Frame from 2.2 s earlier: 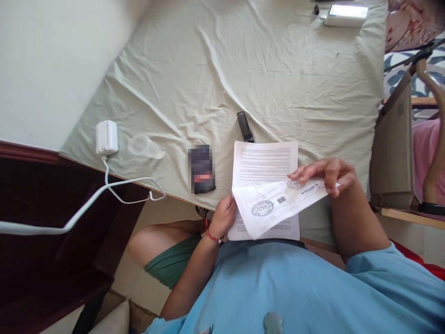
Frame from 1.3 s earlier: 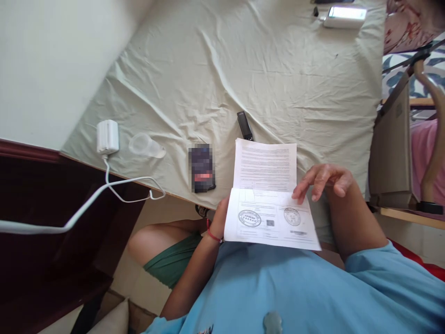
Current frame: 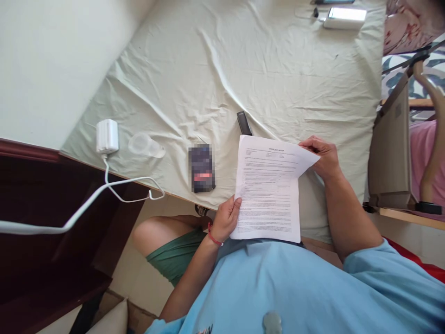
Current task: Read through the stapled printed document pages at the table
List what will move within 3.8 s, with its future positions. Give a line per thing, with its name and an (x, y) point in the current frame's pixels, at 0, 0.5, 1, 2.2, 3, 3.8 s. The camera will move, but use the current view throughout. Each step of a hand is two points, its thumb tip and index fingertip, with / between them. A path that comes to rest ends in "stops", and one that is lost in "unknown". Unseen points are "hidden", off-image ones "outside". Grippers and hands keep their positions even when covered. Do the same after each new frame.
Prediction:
left hand: (242, 197)/(245, 204) (242, 195)/(245, 203) (243, 195)/(247, 202) (244, 202)/(240, 182) (243, 202)/(242, 192) (239, 196)/(231, 179)
right hand: (296, 148)/(297, 150) (299, 153)/(301, 152) (328, 170)/(298, 167) (335, 204)/(301, 201) (290, 150)/(292, 147) (303, 156)/(305, 155)

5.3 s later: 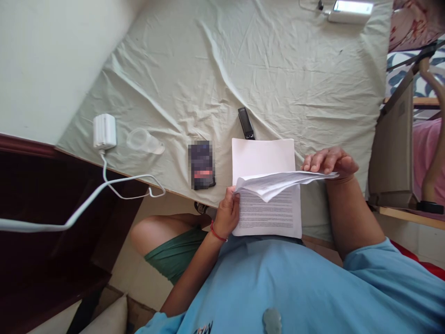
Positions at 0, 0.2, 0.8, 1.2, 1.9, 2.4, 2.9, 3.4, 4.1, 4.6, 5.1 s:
stack of printed document pages: (267, 188) (266, 188) (266, 188) (268, 186) (259, 178) (267, 187) (268, 190) (271, 194) (274, 197) (271, 199) (261, 196)
left hand: (239, 193)/(241, 193) (239, 195)/(241, 193) (239, 193)/(236, 183) (239, 193)/(237, 182) (226, 199)/(232, 195) (239, 170)/(247, 158) (241, 170)/(251, 165) (242, 171)/(254, 168) (243, 173)/(255, 175) (238, 176)/(249, 180) (226, 174)/(234, 168)
right hand: (349, 163)/(328, 176) (347, 167)/(328, 180) (349, 157)/(324, 165) (354, 141)/(326, 133) (290, 158)/(280, 152) (283, 165)/(282, 160) (286, 132)/(282, 119) (239, 145)/(239, 152) (239, 148)/(237, 157) (238, 149)/(246, 159) (285, 140)/(286, 145)

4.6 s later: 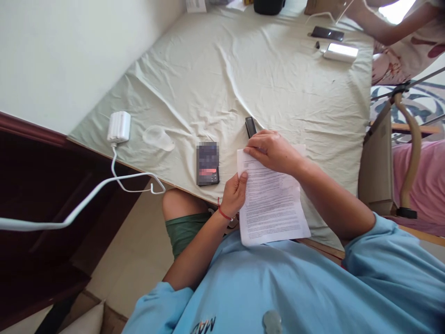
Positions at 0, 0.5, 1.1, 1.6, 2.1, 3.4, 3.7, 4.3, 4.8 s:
stack of printed document pages: (272, 195) (262, 194) (263, 191) (268, 187) (279, 176) (264, 179) (265, 181) (277, 175) (277, 176)
left hand: (245, 172)/(252, 179) (233, 171)/(238, 168) (236, 167)/(241, 167) (239, 163)/(246, 164) (255, 170)/(261, 173) (244, 177)/(229, 164) (245, 179)/(226, 163) (242, 178)/(245, 178) (245, 179)/(240, 186)
right hand: (247, 148)/(253, 159) (286, 146)/(286, 151) (287, 145)/(288, 149) (296, 143)/(293, 149) (303, 155)/(296, 161) (321, 157)/(321, 155) (322, 156)/(324, 156) (303, 160)/(303, 156) (299, 161)/(302, 163)

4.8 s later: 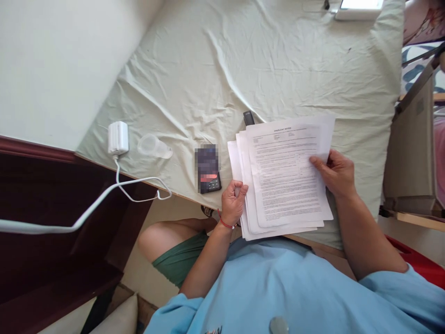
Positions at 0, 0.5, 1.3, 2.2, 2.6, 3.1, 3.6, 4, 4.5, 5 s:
stack of printed document pages: (284, 177) (285, 175) (268, 184) (282, 177) (282, 177) (281, 176) (273, 183) (272, 183) (284, 179) (287, 176)
left hand: (247, 184)/(243, 191) (242, 182)/(241, 188) (241, 183)/(241, 176) (243, 184)/(241, 178) (245, 186)/(243, 177) (242, 183)/(245, 180) (245, 185)/(247, 183) (246, 186)/(250, 187) (246, 186)/(250, 187) (247, 186)/(237, 170)
right hand: (310, 158)/(313, 160) (323, 152)/(325, 146) (340, 150)/(341, 145) (313, 158)/(313, 151) (308, 160)/(308, 155) (321, 152)/(320, 147) (335, 150)/(333, 147) (345, 145)/(334, 143) (317, 156)/(313, 149) (324, 153)/(322, 146)

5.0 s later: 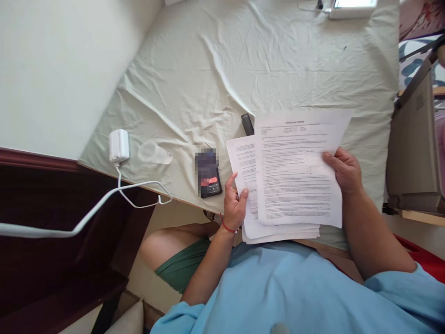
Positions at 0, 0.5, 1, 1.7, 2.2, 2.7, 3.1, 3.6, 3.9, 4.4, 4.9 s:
stack of printed document pages: (287, 177) (273, 186) (273, 187) (283, 182) (285, 177) (280, 180) (278, 182) (283, 177) (286, 178) (284, 182) (284, 183)
left hand: (247, 189)/(236, 173) (248, 188)/(250, 184) (247, 190)/(250, 185) (248, 190)/(237, 175) (242, 188)/(235, 173) (241, 188)/(235, 172) (246, 188)/(237, 173) (242, 188)/(234, 173) (244, 188)/(235, 173) (249, 189)/(241, 175) (250, 190)/(246, 179)
right hand: (323, 153)/(321, 146) (340, 146)/(339, 146) (342, 146)/(337, 144) (333, 150)/(332, 146) (316, 157)/(313, 150) (305, 167)/(301, 162) (306, 164)/(305, 163) (317, 155)/(316, 151) (319, 153)/(318, 150) (305, 160)/(311, 163) (304, 161)/(308, 152)

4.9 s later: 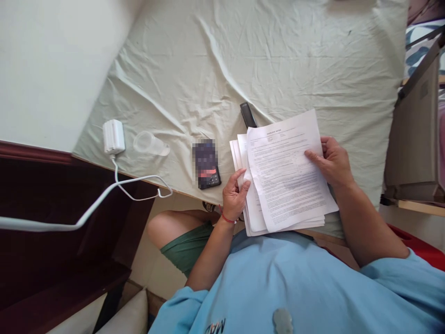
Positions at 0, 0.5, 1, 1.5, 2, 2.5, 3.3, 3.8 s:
left hand: (250, 181)/(245, 170) (250, 182)/(241, 167) (249, 182)/(251, 182) (246, 180)/(246, 185) (245, 179)/(229, 164) (247, 179)/(249, 178) stops
right hand: (304, 151)/(309, 143) (310, 154)/(312, 147) (315, 151)/(314, 142) (314, 145)/(315, 141) (335, 136)/(339, 133) (335, 135)/(337, 132) (333, 137)/(335, 132) (330, 138)/(333, 132)

